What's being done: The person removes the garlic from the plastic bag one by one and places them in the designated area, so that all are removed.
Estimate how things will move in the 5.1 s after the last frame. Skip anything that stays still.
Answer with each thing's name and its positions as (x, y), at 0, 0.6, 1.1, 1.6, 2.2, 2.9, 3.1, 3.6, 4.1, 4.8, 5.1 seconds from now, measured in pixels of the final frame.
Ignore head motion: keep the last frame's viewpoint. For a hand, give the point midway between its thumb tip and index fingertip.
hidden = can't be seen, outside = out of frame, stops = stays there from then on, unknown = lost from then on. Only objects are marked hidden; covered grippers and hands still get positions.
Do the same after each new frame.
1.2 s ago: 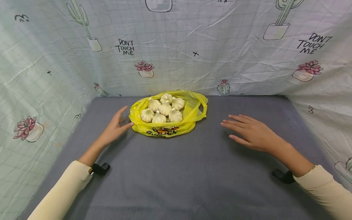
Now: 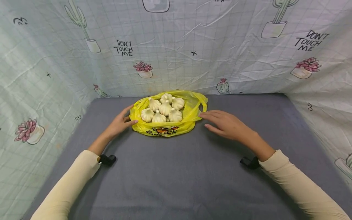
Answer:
white garlic bulb: (175, 116) (175, 116) (175, 116) (175, 116) (175, 116) (175, 116) (175, 116) (175, 115) (176, 116) (181, 112) (187, 109)

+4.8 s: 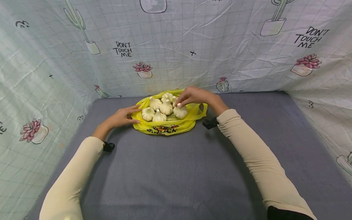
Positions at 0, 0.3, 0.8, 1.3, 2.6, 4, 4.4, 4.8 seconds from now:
white garlic bulb: (180, 111) (186, 108) (197, 104) (204, 102) (218, 100) stops
right hand: (177, 107) (182, 104) (195, 100) (203, 97) (216, 92) (216, 89) (203, 89) (187, 93)

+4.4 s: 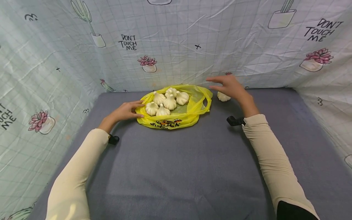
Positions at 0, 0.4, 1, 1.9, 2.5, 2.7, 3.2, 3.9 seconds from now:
white garlic bulb: (183, 98) (183, 98) (183, 98) (182, 98) (190, 96) (194, 97) (198, 97) (206, 99)
right hand: (208, 84) (191, 88) (176, 91) (176, 93) (184, 91) (188, 91) (194, 93) (205, 94)

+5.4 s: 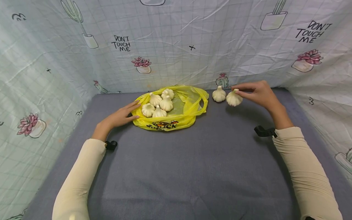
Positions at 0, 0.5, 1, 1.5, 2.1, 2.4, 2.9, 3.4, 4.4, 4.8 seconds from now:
right hand: (234, 91) (237, 88) (235, 87) (233, 85) (230, 87) (230, 88) (231, 89) (230, 88) (225, 90) (218, 92)

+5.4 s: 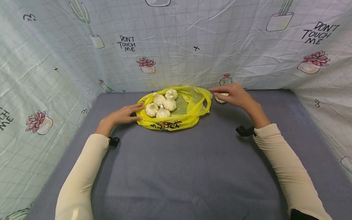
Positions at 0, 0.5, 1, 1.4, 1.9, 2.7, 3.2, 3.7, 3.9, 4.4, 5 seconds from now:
white garlic bulb: (171, 94) (171, 94) (171, 94) (171, 94) (171, 94) (171, 95) (176, 94) (183, 95) (184, 95) (186, 95) (193, 96)
right hand: (212, 93) (196, 94) (180, 93) (176, 92) (170, 92) (168, 94) (174, 91) (179, 89) (179, 89) (183, 89) (190, 91)

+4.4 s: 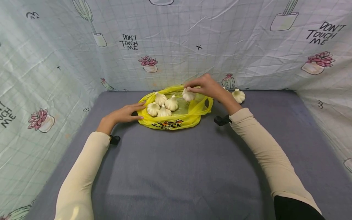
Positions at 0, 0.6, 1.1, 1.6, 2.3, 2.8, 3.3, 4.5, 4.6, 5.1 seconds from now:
white garlic bulb: (189, 94) (195, 95) (200, 96) (205, 98) (216, 97) (232, 99) (247, 100) (256, 102) stops
right hand: (185, 89) (192, 91) (198, 92) (204, 92) (215, 92) (232, 92) (248, 94) (257, 95) stops

